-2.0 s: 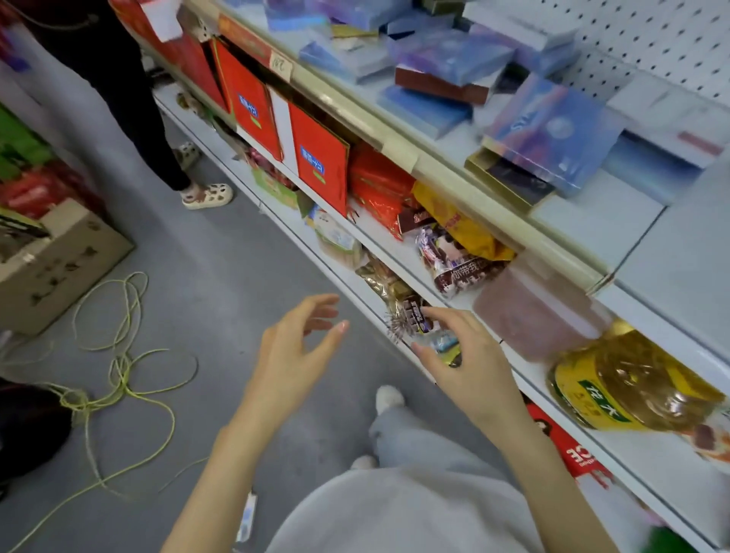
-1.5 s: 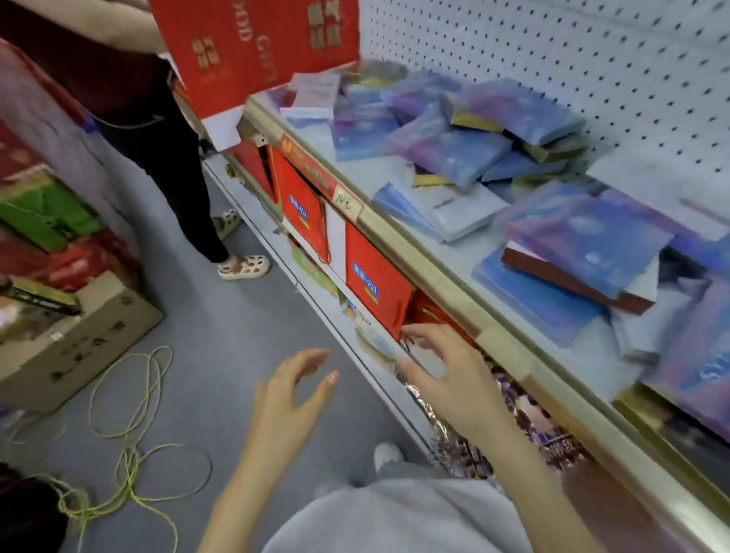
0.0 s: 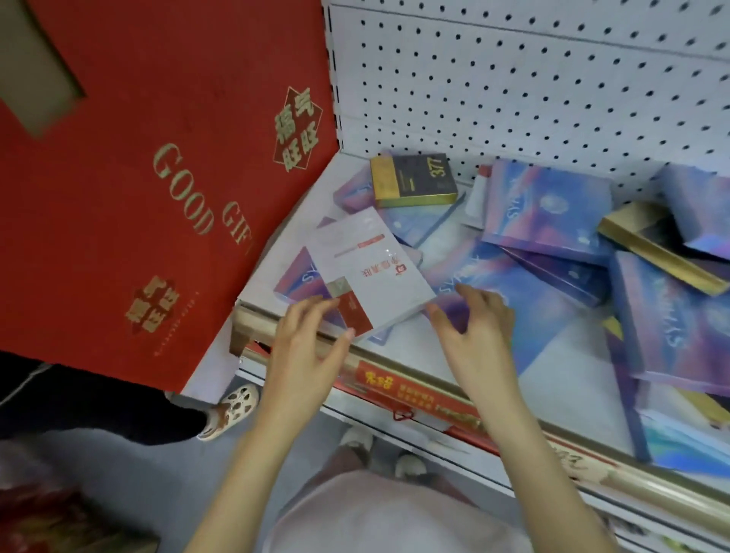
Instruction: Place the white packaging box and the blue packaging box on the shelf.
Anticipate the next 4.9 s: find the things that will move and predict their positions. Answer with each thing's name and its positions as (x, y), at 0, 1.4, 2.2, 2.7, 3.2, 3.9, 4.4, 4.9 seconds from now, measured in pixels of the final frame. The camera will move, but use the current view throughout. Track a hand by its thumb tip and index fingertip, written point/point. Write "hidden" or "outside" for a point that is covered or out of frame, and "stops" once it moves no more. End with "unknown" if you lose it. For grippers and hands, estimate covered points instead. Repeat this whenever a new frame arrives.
white box with red corner label: (367, 270) (344, 328) (267, 283) (282, 274) (316, 243) outside outside hidden
blue holographic SYRINX box: (306, 277) (306, 277) (341, 266) (335, 267) (475, 308) outside hidden hidden
left hand: (349, 330)/(340, 302) (304, 316)/(297, 291) (248, 308)/(227, 305) (261, 310)/(245, 303) (298, 290)/(291, 261) outside outside unknown
right hand: (429, 306)/(453, 286) (401, 275)/(397, 271) (397, 250)/(421, 260) (405, 255)/(436, 240) (610, 316)/(620, 305) outside unknown

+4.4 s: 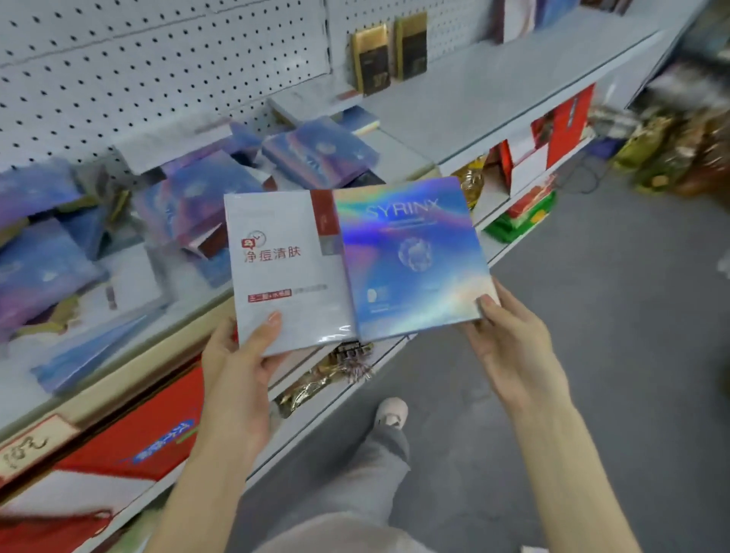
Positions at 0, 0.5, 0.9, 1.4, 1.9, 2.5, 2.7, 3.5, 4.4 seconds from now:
white box with red corner label: (287, 270) (451, 130) (496, 76) (504, 74) (451, 59) (442, 42) (440, 42) (437, 51) (437, 51)
blue holographic SYRINX box: (415, 257) (549, 122) (578, 71) (577, 28) (530, 21) (517, 23) (519, 25) (587, 3) outside
left hand: (283, 319)/(276, 296) (461, 147)/(449, 139) (523, 82)/(501, 86) (538, 76)/(518, 69) (471, 64)/(463, 59) (456, 49)/(446, 40) (452, 44)/(440, 47) (571, 30)/(571, 16) (587, 3)/outside
right hand: (479, 298)/(467, 269) (568, 154)/(555, 156) (593, 94)/(577, 94) (591, 46)/(573, 49) (542, 32)/(529, 39) (528, 38)/(521, 37) (531, 37)/(524, 37) (594, 16)/(589, 11) outside

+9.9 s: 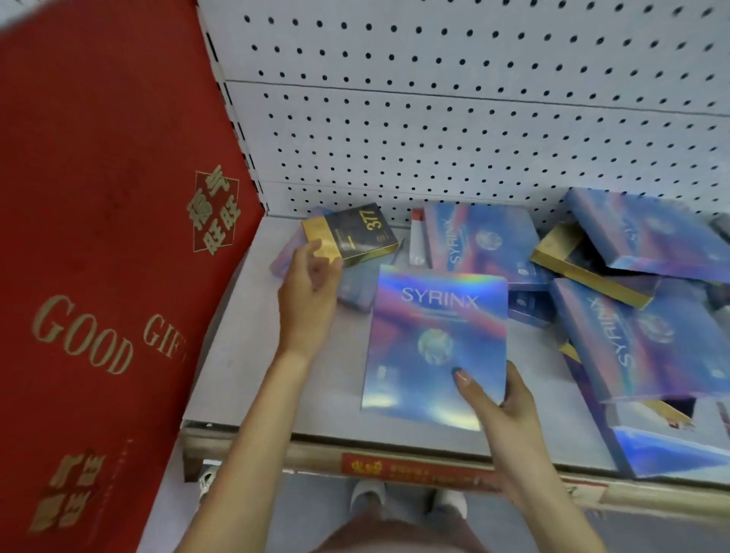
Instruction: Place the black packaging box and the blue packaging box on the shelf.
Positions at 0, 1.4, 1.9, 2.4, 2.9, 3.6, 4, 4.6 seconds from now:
blue holographic SYRINX box: (436, 345) (551, 389) outside outside outside outside outside outside
black and gold 377 box: (350, 235) (368, 312) (671, 458) outside outside outside outside outside
left hand: (341, 263)/(329, 243) (357, 307)/(345, 265) outside outside outside outside outside outside
right hand: (458, 376)/(466, 360) (585, 430)/(579, 402) outside outside outside outside outside outside

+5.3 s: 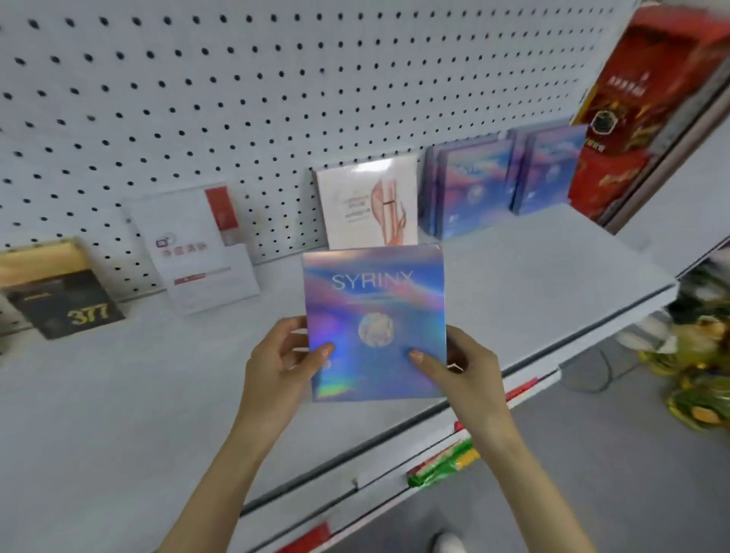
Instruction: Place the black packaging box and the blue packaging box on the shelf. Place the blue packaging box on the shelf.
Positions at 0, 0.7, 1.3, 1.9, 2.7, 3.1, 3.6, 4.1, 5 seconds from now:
blue holographic SYRINX box: (375, 323) (565, 238) (481, 193) (482, 194) hidden hidden hidden hidden hidden
left hand: (333, 350)/(321, 331) (525, 270)/(511, 254) (449, 225)/(429, 214) (486, 236)/(451, 225) outside unknown
right hand: (405, 358)/(415, 336) (574, 266)/(586, 247) (494, 212)/(505, 200) (515, 232)/(517, 217) outside outside unknown

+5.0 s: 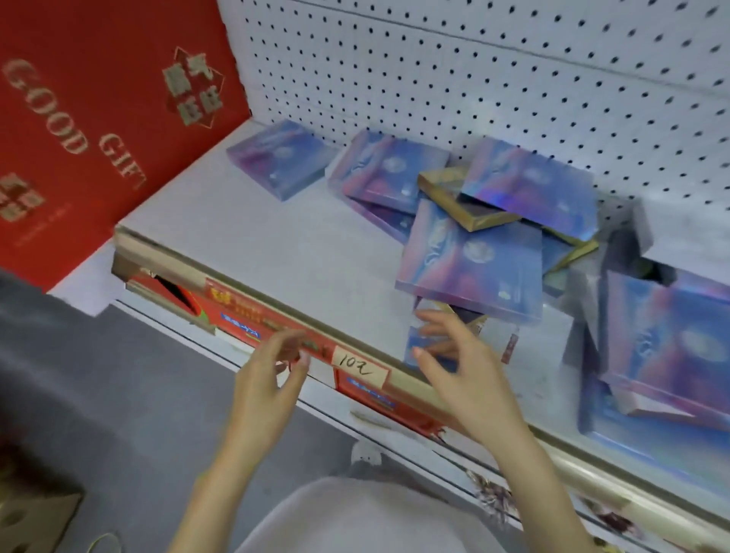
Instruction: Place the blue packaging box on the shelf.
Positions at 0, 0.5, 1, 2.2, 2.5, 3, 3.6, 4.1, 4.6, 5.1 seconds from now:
blue holographic SYRINX box: (282, 157) (282, 157) (282, 157) (265, 184) (271, 195) (240, 186) outside outside outside hidden
blue holographic SYRINX box: (390, 170) (390, 170) (390, 170) (336, 198) (329, 214) (295, 253) outside outside hidden hidden
left hand: (306, 359)/(314, 336) (279, 246)/(286, 228) (260, 175)/(264, 168) (241, 186)/(216, 154) (243, 191)/(222, 151) (179, 136)/(174, 142) outside outside unknown
right hand: (413, 353)/(410, 319) (319, 261)/(335, 226) (359, 182)/(356, 187) (323, 210)/(354, 214) (303, 239)/(332, 237) (253, 305)/(301, 297) outside unknown

